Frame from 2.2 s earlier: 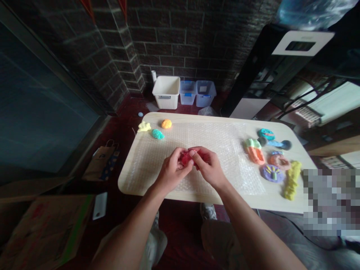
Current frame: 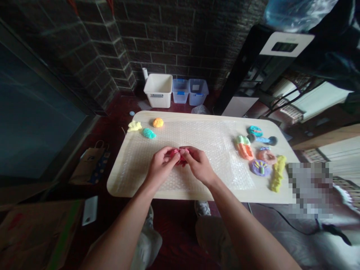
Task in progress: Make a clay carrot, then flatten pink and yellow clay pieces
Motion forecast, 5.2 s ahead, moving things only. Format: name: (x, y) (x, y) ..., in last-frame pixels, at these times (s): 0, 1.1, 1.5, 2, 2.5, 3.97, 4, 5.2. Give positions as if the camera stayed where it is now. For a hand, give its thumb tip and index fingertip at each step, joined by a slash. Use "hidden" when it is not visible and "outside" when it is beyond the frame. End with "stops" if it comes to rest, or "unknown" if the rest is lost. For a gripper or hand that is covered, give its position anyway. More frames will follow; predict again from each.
left hand: (183, 153)/(181, 153) (179, 152)/(179, 150) (182, 153)/(177, 148) (183, 155)/(179, 150) (178, 150)/(172, 145) (177, 149)/(181, 151) stops
right hand: (181, 150)/(178, 152) (183, 150)/(181, 149) (180, 157)/(181, 150) (182, 158)/(181, 159) (181, 152)/(181, 152) (180, 154)/(179, 148) (178, 155)/(178, 148) (182, 158)/(183, 150)

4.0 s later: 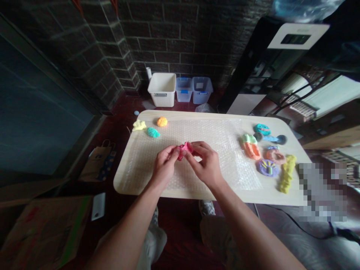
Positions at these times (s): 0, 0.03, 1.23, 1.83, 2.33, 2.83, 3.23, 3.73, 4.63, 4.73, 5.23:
pink clay piece: (185, 149) (185, 149) (187, 152) (185, 157) (185, 151) (184, 157) (182, 155) (183, 151) (183, 147) (182, 148) (182, 155)
left hand: (181, 148)/(184, 150) (181, 148)/(184, 149) (187, 153)/(186, 149) (183, 151)/(185, 155) (184, 151)/(183, 149) (184, 150)/(185, 153) (182, 147)/(182, 152) (186, 152)/(186, 148) (185, 149)/(181, 145) stops
right hand: (183, 153)/(183, 147) (182, 155)/(182, 147) (185, 157)/(187, 150) (187, 153)/(184, 154) (180, 159)/(182, 147) (180, 159)/(180, 158) (182, 153)/(182, 153) (184, 150)/(185, 152) (181, 158)/(188, 140) (181, 159)/(184, 142) (182, 158)/(183, 164)

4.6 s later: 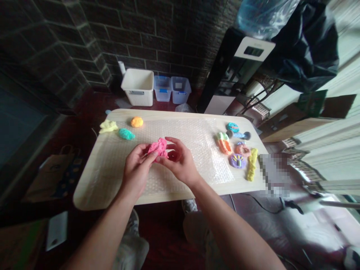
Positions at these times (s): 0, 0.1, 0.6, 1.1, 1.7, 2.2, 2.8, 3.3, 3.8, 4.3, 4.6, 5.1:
pink clay piece: (159, 148) (158, 149) (158, 157) (160, 157) (161, 159) (166, 156) (161, 157) (162, 152) (162, 155) (159, 152) (156, 152) (161, 156)
left hand: (160, 150)/(157, 146) (160, 151)/(157, 148) (159, 151)/(162, 153) (164, 157)/(162, 150) (158, 152)/(157, 157) (157, 152)/(155, 151) (166, 159)/(166, 154) (159, 150)/(160, 149) (161, 153)/(164, 150) (159, 151)/(160, 147) (159, 151)/(160, 148) (162, 154)/(163, 152)
right hand: (157, 160)/(164, 140) (157, 161)/(161, 143) (158, 160)/(160, 166) (159, 159)/(161, 158) (154, 167)/(159, 166) (160, 157)/(166, 163) (156, 168)/(160, 167) (160, 158)/(168, 153) (164, 151)/(165, 152) (166, 151)/(163, 151) (157, 158)/(155, 151) (159, 159)/(156, 154)

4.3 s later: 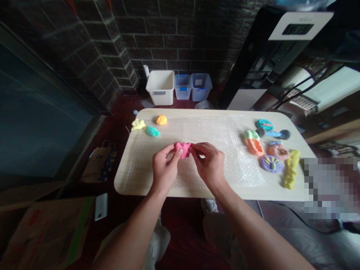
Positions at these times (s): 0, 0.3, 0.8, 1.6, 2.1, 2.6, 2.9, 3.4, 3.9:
pink clay piece: (183, 149) (181, 149) (186, 153) (187, 154) (188, 157) (189, 154) (188, 154) (188, 153) (186, 149)
left hand: (184, 148)/(184, 144) (184, 148)/(184, 145) (187, 151)/(188, 149) (186, 153)/(183, 143) (186, 153)/(187, 151) (186, 151)/(186, 151) (189, 153)/(188, 149) (186, 151)/(187, 149) (187, 150)/(187, 143)
right hand: (190, 149)/(187, 149) (182, 155)/(180, 148) (185, 156)/(181, 151) (187, 161)/(185, 150) (190, 160)/(189, 160) (189, 153)/(188, 150) (191, 151)/(188, 146) (192, 148)/(193, 147) (184, 158)/(186, 145)

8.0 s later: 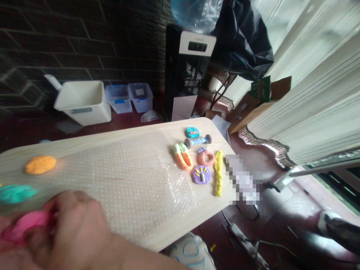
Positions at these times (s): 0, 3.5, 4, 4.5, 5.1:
pink clay piece: hidden (10, 263) (29, 232) (38, 230) (49, 228)

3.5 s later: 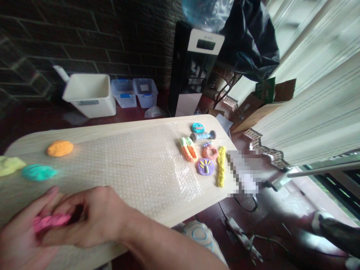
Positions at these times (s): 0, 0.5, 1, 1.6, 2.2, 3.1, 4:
pink clay piece: (51, 222) (60, 202) (68, 201) (76, 199) (44, 216) hidden hidden
right hand: (29, 249)/(58, 232) (48, 217)/(59, 207) (71, 178)/(77, 203) (81, 171)/(85, 185) (90, 168)/(90, 169) (61, 193)/(80, 196) (72, 167)/(86, 199)

